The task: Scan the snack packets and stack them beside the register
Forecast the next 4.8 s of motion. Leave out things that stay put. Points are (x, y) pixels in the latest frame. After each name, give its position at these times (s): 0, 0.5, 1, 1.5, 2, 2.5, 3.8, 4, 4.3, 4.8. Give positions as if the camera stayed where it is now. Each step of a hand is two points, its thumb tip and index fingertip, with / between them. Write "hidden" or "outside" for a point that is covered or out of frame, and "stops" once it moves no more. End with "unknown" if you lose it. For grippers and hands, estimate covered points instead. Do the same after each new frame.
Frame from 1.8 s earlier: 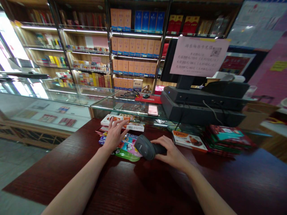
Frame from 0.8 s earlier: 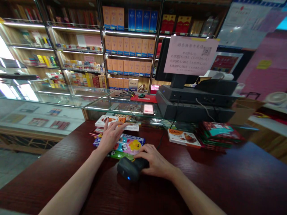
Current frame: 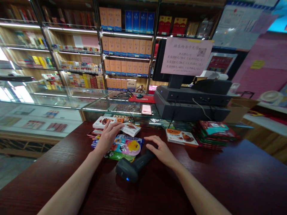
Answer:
white and orange snack box: (130, 129) (138, 131) (139, 131) (141, 126) (153, 123) (168, 127) (179, 136) stops
left hand: (118, 130)/(124, 125) (122, 132)/(126, 127) (122, 130)/(126, 126) (123, 129)/(127, 120) (139, 132)/(138, 120) (153, 131)/(154, 128) (165, 144)/(168, 135) (168, 146)/(169, 134) (169, 146)/(170, 134) (169, 144)/(170, 132)
right hand: (147, 145)/(144, 139) (153, 136)/(155, 127) (154, 136)/(154, 127) (154, 136)/(155, 125) (166, 139)/(168, 125) (181, 146)/(184, 132) (192, 153)/(194, 140) (193, 153)/(196, 140) (193, 154)/(193, 141) (190, 151)/(192, 140)

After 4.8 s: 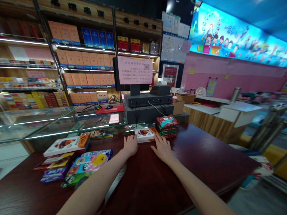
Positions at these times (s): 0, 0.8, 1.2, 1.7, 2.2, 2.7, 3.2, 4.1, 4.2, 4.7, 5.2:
white and orange snack box: (67, 145) (67, 145) (67, 145) (67, 145) (67, 145) (67, 145) (70, 144) (68, 144) (69, 144) (67, 144) (80, 140)
left hand: (137, 146)/(137, 135) (136, 146)/(136, 134) (133, 146)/(133, 133) (115, 144)/(119, 135) (93, 145)/(98, 136) (73, 148)/(75, 140) (58, 150)/(57, 144) (54, 154)/(47, 151) (53, 154)/(48, 151) (46, 152)/(48, 149) (50, 145)/(62, 143)
right hand: (153, 146)/(154, 136) (154, 145)/(154, 136) (150, 145)/(149, 134) (138, 146)/(138, 136) (122, 147)/(123, 137) (104, 149)/(106, 139) (92, 149)/(94, 140) (80, 153)/(83, 143) (80, 154)/(82, 144) (79, 154)/(79, 145) (94, 149)/(93, 141)

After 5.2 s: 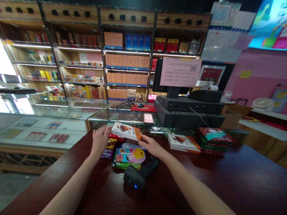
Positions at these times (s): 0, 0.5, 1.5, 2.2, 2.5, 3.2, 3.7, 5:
black handheld barcode scanner: (139, 174) (139, 174) (139, 174) (139, 174) (139, 174) (139, 174) (139, 174) (149, 158)
white and orange snack box: (126, 131) (147, 132) (142, 138) (141, 139) (142, 139) (141, 138) (140, 138) (139, 138)
left hand: (107, 129)/(112, 129) (131, 133)/(134, 128) (135, 140)/(138, 137) (140, 143)/(141, 134) (140, 145)/(141, 135) (134, 142)/(136, 139) (132, 141)/(133, 137) (130, 140)/(132, 136)
right hand: (138, 143)/(135, 134) (157, 144)/(155, 137) (157, 149)/(156, 139) (151, 154)/(145, 149) (152, 152)/(147, 146) (154, 153)/(149, 146) (155, 178)/(147, 159) (155, 165)/(150, 150)

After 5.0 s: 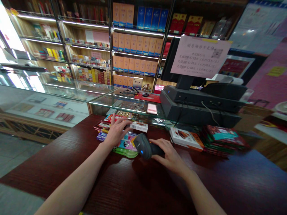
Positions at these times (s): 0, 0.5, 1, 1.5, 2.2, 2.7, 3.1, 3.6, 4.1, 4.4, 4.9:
black handheld barcode scanner: (147, 148) (147, 147) (139, 162) (133, 163) (133, 161) stops
white and orange snack box: (139, 127) (139, 126) (139, 125) (139, 126) (139, 126) (144, 128) (146, 129) (146, 127) (147, 124) (150, 123) (154, 122)
right hand: (153, 156)/(149, 141) (153, 155)/(150, 143) (147, 168)/(140, 153) (141, 171)/(136, 154) (145, 156)/(142, 147) (159, 138)/(159, 131) (161, 135)/(161, 129) (161, 135)/(161, 128) (161, 136)/(163, 127) (163, 137)/(165, 126) (166, 141)/(170, 126)

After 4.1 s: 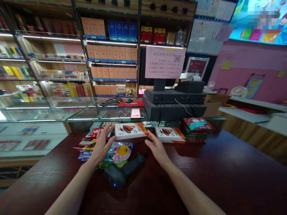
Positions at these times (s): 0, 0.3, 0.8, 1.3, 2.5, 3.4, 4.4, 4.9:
white and orange snack box: (131, 131) (133, 129) (137, 127) (152, 127) (168, 133) stops
right hand: (145, 139)/(147, 130) (147, 140)/(148, 128) (151, 142)/(152, 127) (163, 144)/(163, 130) (177, 148)/(177, 136) (178, 149)/(175, 135) (179, 147)/(176, 134) (178, 145)/(174, 133)

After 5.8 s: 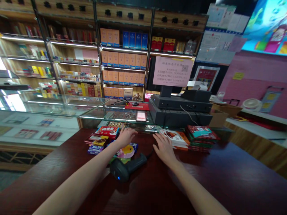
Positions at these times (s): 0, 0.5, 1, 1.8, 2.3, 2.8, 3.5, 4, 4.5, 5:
red snack packet: (108, 131) (108, 131) (108, 131) (108, 131) (111, 130) (120, 132) (132, 135) (133, 137) stops
left hand: (133, 135)/(137, 134) (115, 133)/(119, 131) (101, 131)/(104, 129) (96, 131)/(99, 129) (97, 132)/(101, 128) (105, 134)/(110, 129) (121, 136)/(122, 132) (121, 136)/(123, 135) (124, 138)/(124, 126) (123, 140)/(127, 126)
right hand: (156, 144)/(153, 135) (141, 143)/(138, 135) (128, 139)/(126, 133) (115, 138)/(114, 130) (117, 138)/(117, 130) (131, 140)/(129, 132) (145, 144)/(142, 138) (146, 141)/(143, 138) (148, 136)/(146, 134) (148, 136)/(145, 133)

